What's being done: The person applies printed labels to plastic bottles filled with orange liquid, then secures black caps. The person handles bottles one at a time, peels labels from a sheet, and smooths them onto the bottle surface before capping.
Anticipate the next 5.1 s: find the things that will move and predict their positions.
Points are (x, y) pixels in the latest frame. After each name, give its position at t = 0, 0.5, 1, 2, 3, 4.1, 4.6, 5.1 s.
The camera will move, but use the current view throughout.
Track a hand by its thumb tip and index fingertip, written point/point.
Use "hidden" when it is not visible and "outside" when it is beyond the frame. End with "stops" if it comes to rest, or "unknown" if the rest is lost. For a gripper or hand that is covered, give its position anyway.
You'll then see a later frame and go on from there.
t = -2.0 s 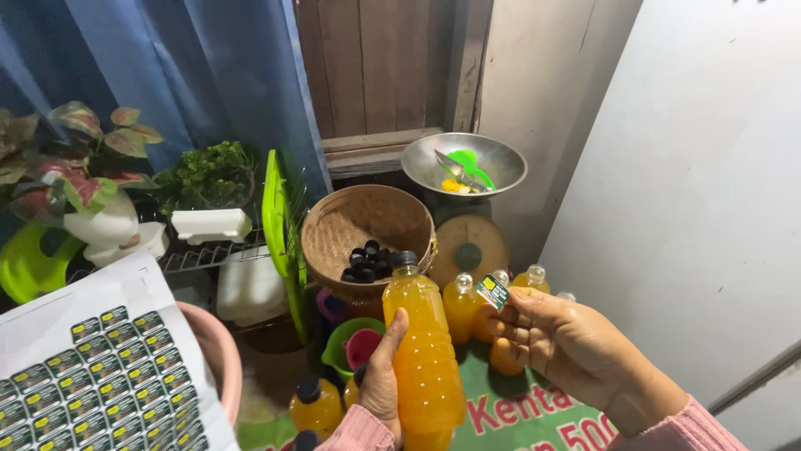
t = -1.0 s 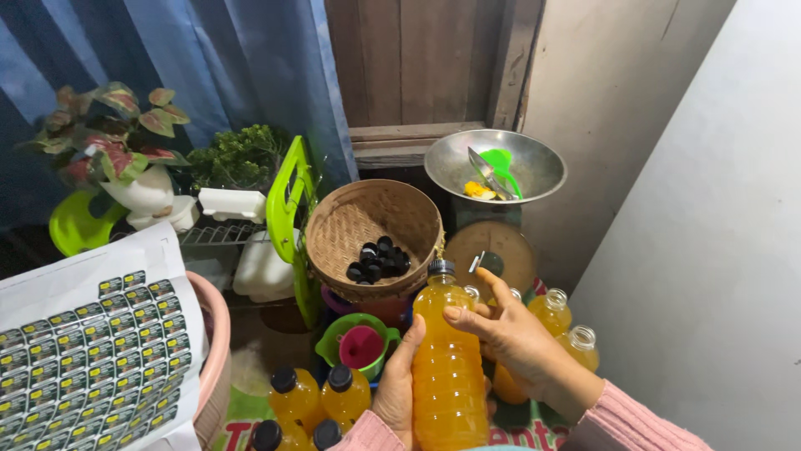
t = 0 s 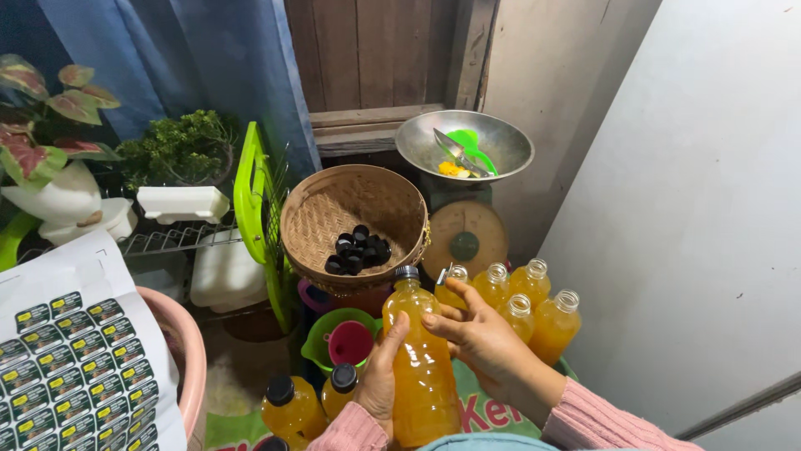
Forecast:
small green and yellow label: (443, 276) (452, 273) (461, 294) (453, 304) (428, 316) stops
right hand: (427, 317)/(444, 282) (453, 294)/(457, 277) (470, 296)/(474, 289) (467, 300)/(463, 302) (444, 316)/(449, 312) stops

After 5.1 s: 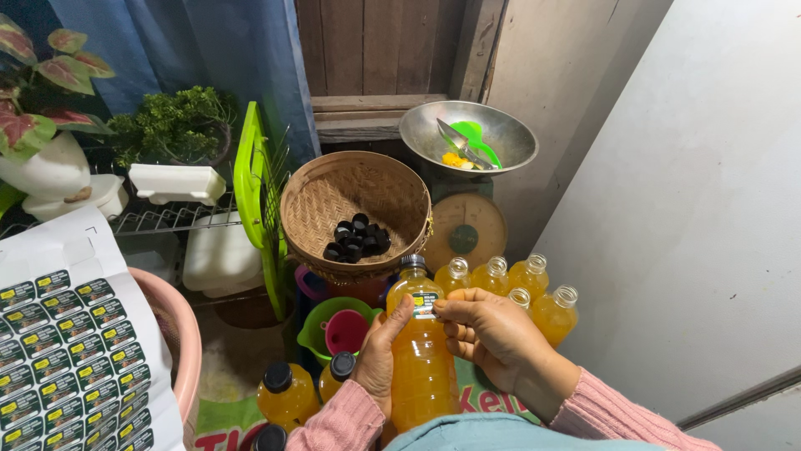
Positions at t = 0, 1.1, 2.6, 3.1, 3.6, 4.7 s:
right hand: (441, 305)/(446, 305) (440, 305)/(446, 306) (443, 304)/(447, 304) (451, 300)/(450, 302) (443, 300)/(442, 304) (442, 323)/(445, 318)

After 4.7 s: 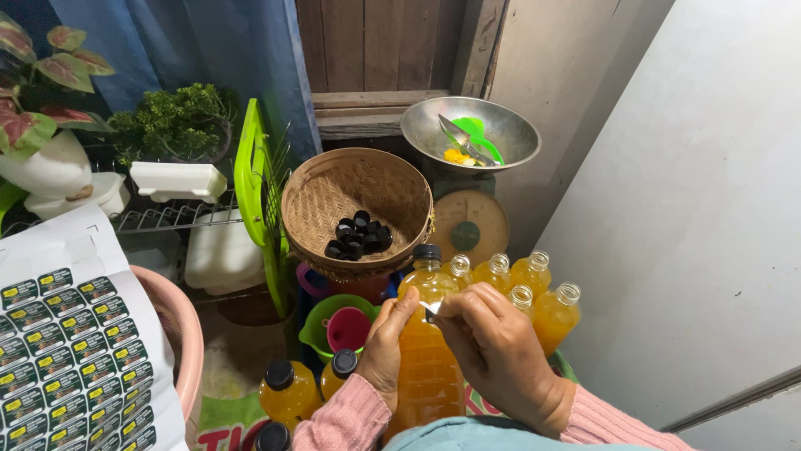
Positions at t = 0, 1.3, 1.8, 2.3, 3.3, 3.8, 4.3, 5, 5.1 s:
left hand: (408, 290)/(423, 302) (399, 280)/(424, 289) (402, 278)/(430, 284) (406, 281)/(427, 283) (404, 280)/(427, 283) (404, 280)/(426, 283) stops
right hand: (443, 321)/(446, 316) (454, 295)/(450, 301) (450, 296)/(447, 302) (448, 297)/(443, 302) (447, 297)/(443, 302) (447, 297)/(442, 302) (447, 298)/(442, 303) (440, 313)/(441, 306) (445, 293)/(442, 295)

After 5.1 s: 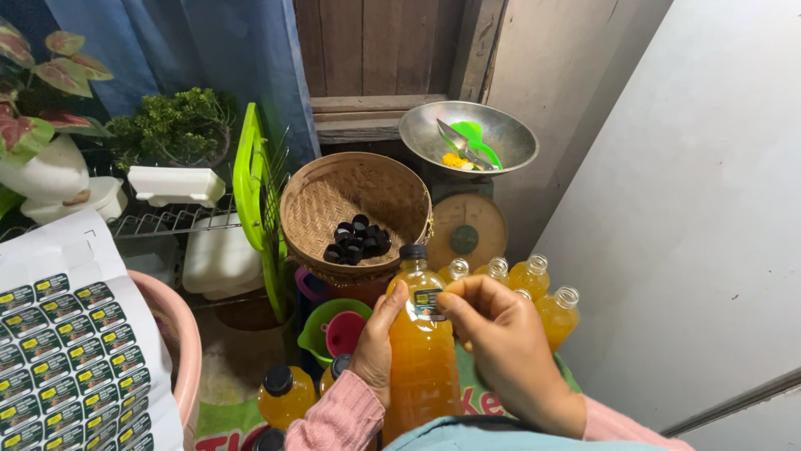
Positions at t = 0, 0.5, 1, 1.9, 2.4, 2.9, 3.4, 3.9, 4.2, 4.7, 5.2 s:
right hand: (442, 300)/(439, 302) (446, 303)/(442, 307) (446, 304)/(441, 307) (445, 303)/(440, 309) (443, 302)/(440, 308) (443, 302)/(442, 307) (440, 303)/(442, 306) (459, 290)/(452, 297) (438, 295)/(432, 287) (437, 294)/(439, 288) (416, 327)/(437, 287)

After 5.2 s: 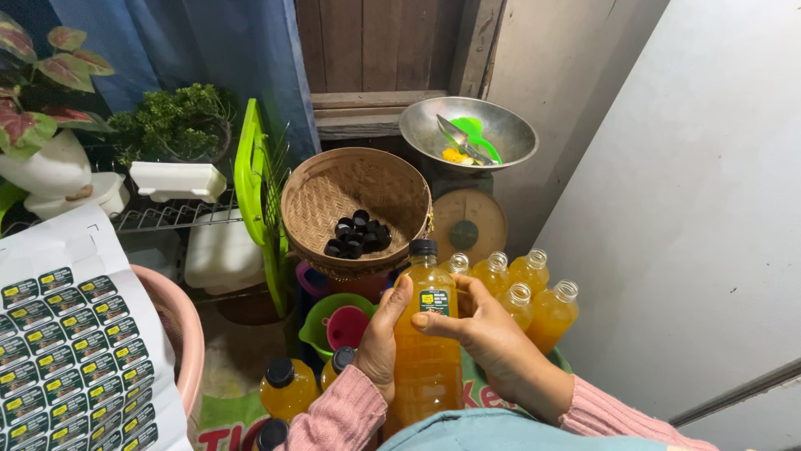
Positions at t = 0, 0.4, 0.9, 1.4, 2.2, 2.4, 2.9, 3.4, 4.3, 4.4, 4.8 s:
black-capped bottle of orange liquid: (427, 337) (422, 335) (426, 333) (423, 337) (420, 337) (421, 336) (429, 325) (439, 315) (478, 335) (474, 344) (459, 368)
small green and yellow label: (434, 304) (426, 301) (434, 299) (429, 303) (426, 303) (428, 304) (439, 302) (459, 314) (486, 351) (482, 360) (466, 384)
left hand: (400, 276)/(431, 281) (398, 275)/(427, 282) (403, 273)/(429, 278) (416, 288)/(422, 280) (424, 319)/(428, 284) (415, 302)/(424, 283) (423, 284)/(431, 268) (442, 286)/(444, 252) (421, 369)/(424, 339) (418, 370)/(422, 344) (414, 368)/(418, 345)
right hand: (419, 317)/(439, 279) (441, 303)/(430, 278) (424, 298)/(437, 275) (444, 287)/(431, 279) (439, 325)/(429, 279) (453, 295)/(433, 278) (446, 226)/(433, 227) (444, 246)/(447, 230) (473, 307)/(482, 285) (469, 317)/(480, 298) (457, 352)/(470, 329)

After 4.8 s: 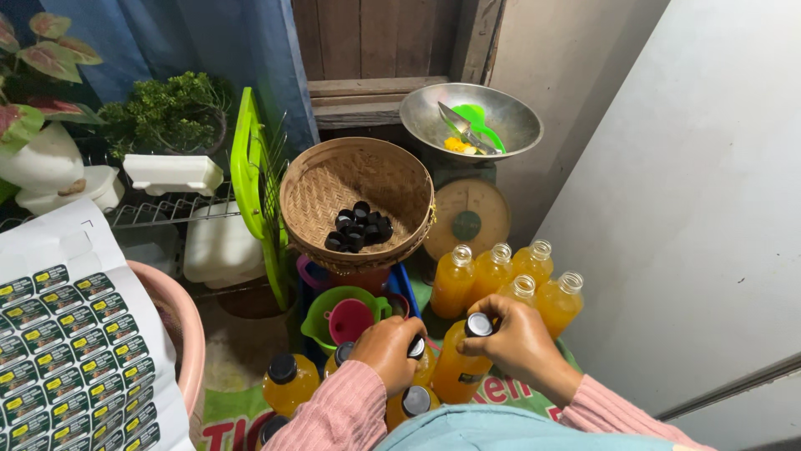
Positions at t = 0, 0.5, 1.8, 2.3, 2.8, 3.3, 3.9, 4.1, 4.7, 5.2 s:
black-capped bottle of orange liquid: (463, 361) (453, 367) (452, 368) (451, 363) (448, 367) (460, 363) stops
small green and yellow label: (471, 377) (461, 388) (460, 387) (459, 388) (459, 389) (480, 396) hidden hidden hidden hidden
left hand: (417, 361)/(421, 337) (409, 357)/(414, 333) (439, 356)/(429, 321) (456, 388)/(438, 335) (443, 390)/(435, 339) (444, 338)/(436, 336) outside/(492, 433) outside outside/(334, 433) outside/(217, 429)
right hand: (460, 344)/(474, 322) (456, 363)/(461, 334) (469, 354)/(462, 319) (477, 358)/(457, 343) (473, 367)/(453, 341) (516, 353)/(512, 340) (530, 435)/(511, 421) outside/(498, 434) (377, 421)/(368, 407) outside/(207, 434)

